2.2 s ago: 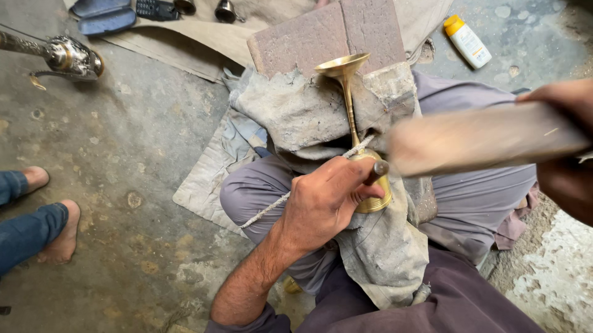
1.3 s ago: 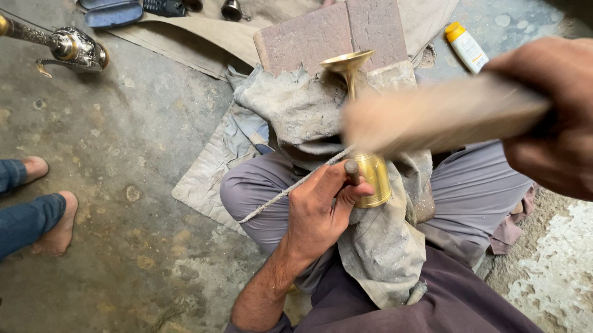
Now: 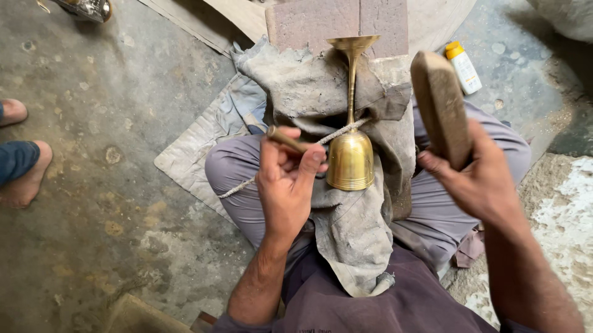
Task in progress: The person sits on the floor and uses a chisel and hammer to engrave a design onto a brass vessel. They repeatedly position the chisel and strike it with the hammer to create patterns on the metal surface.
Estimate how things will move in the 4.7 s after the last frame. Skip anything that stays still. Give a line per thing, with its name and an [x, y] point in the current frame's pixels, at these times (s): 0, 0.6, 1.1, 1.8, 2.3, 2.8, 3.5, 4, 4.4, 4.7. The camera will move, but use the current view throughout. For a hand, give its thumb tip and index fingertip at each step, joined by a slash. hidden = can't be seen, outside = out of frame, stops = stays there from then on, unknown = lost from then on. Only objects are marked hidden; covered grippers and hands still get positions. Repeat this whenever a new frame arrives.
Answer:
wooden mallet stick: [447, 120] [364, 16] [392, 47] [416, 38] [468, 57] [490, 91] [530, 83] [509, 124] [510, 109] [573, 80]
metal chisel: [295, 144] [315, 126] [327, 133] [331, 128] [346, 129] [360, 135] [388, 121] [388, 131] [387, 139] [399, 130]
left hand: [317, 149]/[302, 136] [339, 130]/[323, 128] [345, 132]/[329, 131] [357, 136]/[337, 131] [367, 136]/[346, 129] [379, 138]/[361, 124] [402, 140]/[386, 120] [389, 152]/[374, 135] [403, 145]/[389, 128] [412, 145]/[397, 125]
right hand: [427, 165]/[444, 127] [430, 18]/outside [406, 7]/[407, 2] [475, 35]/[456, 9] [522, 38]/outside [553, 94]/[530, 47] [554, 112]/[567, 61] [552, 129]/[557, 81] [541, 124]/[548, 76] [542, 118]/[559, 69]

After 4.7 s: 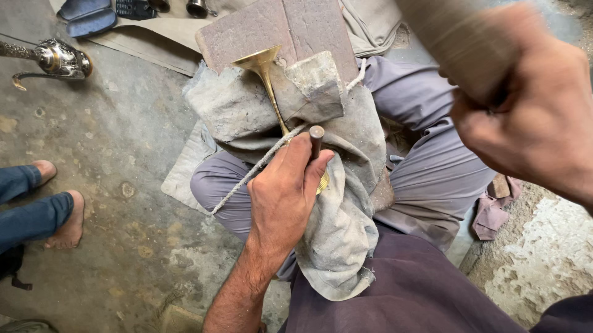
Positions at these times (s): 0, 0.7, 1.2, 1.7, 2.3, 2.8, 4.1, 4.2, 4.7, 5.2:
wooden mallet stick: [468, 51] [449, 95] [461, 96] [501, 133] [477, 130] [475, 127] [462, 32] [435, 97] [368, 92] [301, 161]
metal chisel: [316, 143] [335, 144] [338, 135] [254, 131] [311, 129] [315, 141] [283, 150] [279, 158] [257, 158] [258, 188]
brass goblet: [287, 134] [287, 134] [287, 134] [287, 134] [287, 134] [287, 134] [287, 134] [287, 134] [287, 134] [282, 145]
left hand: [332, 155]/[313, 139] [343, 160]/[327, 144] [347, 157]/[330, 139] [285, 140]/[270, 123] [309, 155]/[313, 124] [295, 153]/[305, 138] [275, 165]/[280, 141] [274, 164]/[280, 145] [271, 173]/[260, 154] [274, 196]/[264, 188]
right hand: [452, 99]/[447, 44] [473, 105]/[463, 70] [479, 106]/[469, 66] [473, 161]/[483, 124] [462, 174]/[482, 135] [461, 150]/[462, 118] [482, 105]/[453, 70] [481, 103]/[452, 66] [419, 109]/[377, 69] [294, 205]/[318, 154]

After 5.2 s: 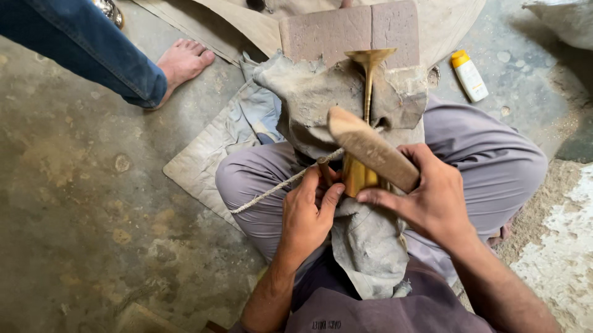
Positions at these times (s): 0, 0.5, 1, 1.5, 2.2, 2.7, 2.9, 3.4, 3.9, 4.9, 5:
wooden mallet stick: [382, 155] [455, 163] [556, 189] [560, 192] [559, 172] [553, 146] [558, 140] [532, 85] [457, 111] [420, 27] [409, 23]
metal chisel: [326, 173] [386, 139] [441, 163] [440, 154] [420, 150] [399, 152] [391, 152] [371, 151] [359, 156] [322, 162] [323, 167]
brass goblet: [364, 137] [371, 129] [371, 129] [371, 129] [371, 129] [371, 129] [371, 129] [371, 129] [371, 129] [377, 128] [372, 130]
left hand: [342, 184]/[331, 175] [394, 164]/[391, 133] [414, 171]/[431, 157] [403, 164]/[424, 154] [407, 167]/[415, 147] [382, 162]/[399, 143] [369, 161]/[394, 144] [356, 163]/[379, 144] [355, 164]/[360, 150] [343, 169]/[333, 162] [344, 175]/[336, 167]
right hand: [366, 196]/[396, 153] [436, 206]/[448, 171] [498, 211]/[532, 185] [502, 203]/[536, 182] [522, 185]/[531, 160] [524, 168]/[526, 136] [527, 161]/[524, 125] [533, 140]/[511, 100] [520, 111]/[489, 74] [385, 56]/outside [383, 51]/outside

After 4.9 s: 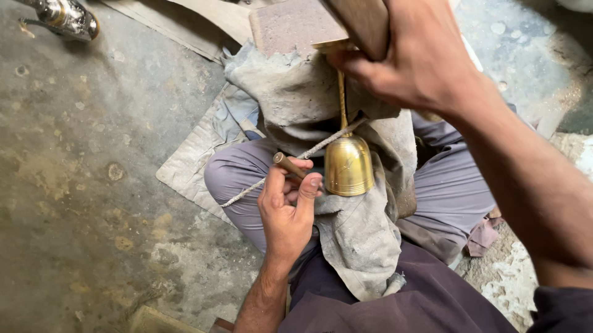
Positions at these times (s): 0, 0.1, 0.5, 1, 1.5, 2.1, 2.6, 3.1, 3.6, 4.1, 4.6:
wooden mallet stick: [366, 26] [357, 20] [308, 64] [501, 81] [498, 52] [512, 127] [502, 143] [499, 178] [541, 163] [546, 166] [343, 159]
metal chisel: [296, 171] [297, 175] [300, 175] [343, 140] [356, 131] [407, 137] [403, 146] [392, 166] [387, 173] [371, 183] [273, 175]
left hand: [317, 176]/[308, 168] [319, 181]/[312, 173] [319, 180]/[310, 171] [364, 153]/[346, 127] [376, 150]/[358, 121] [401, 160]/[400, 133] [390, 168]/[397, 144] [370, 181]/[391, 155] [361, 182]/[385, 163] [352, 190]/[371, 172] [293, 178]/[277, 168]
right hand: [336, 61]/outside [337, 53]/outside [334, 68]/[322, 34] [489, 118]/[519, 75] [503, 103]/[475, 54] [502, 153]/[505, 116] [497, 170]/[493, 148] [490, 187]/[504, 165] [490, 175]/[497, 157] [484, 189]/[499, 157] [349, 186]/[377, 146]

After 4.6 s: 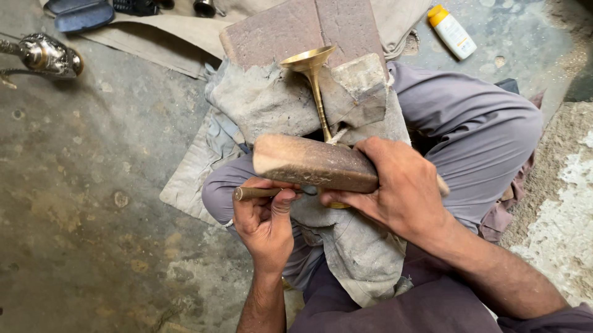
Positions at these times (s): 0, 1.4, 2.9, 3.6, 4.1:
wooden mallet stick: [338, 167] [395, 94] [434, 115] [469, 131] [495, 117]
metal chisel: [269, 192] [326, 171] hidden hidden [363, 177]
left hand: [289, 193]/[272, 185] [349, 172]/[328, 167] [366, 180]/[342, 172] [367, 186]/[349, 178] [379, 182]/[360, 170]
right hand: [347, 194]/[370, 151] [471, 72]/[427, 45] [495, 96]/[451, 61] [504, 128]/[474, 104] [519, 129]/[505, 94]

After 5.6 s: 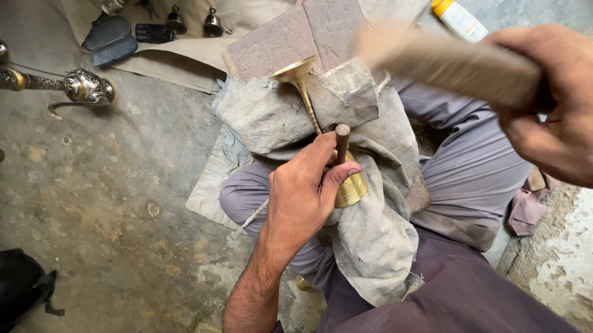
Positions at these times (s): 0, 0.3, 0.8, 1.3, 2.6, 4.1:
wooden mallet stick: [482, 72] [510, 67] [480, 111] [487, 160] [526, 140] [368, 135]
metal chisel: [342, 145] [344, 147] [358, 156] [361, 173] [309, 169] hidden
left hand: [360, 165]/[339, 137] [359, 165]/[343, 140] [364, 179]/[355, 149] [345, 188]/[360, 159] [330, 186]/[313, 165] [332, 197]/[315, 186]
right hand: [505, 116]/[495, 60] [506, 118]/[503, 58] [519, 126]/[499, 79] [509, 181]/[504, 131] [503, 176]/[532, 133] [441, 118]/[391, 91]

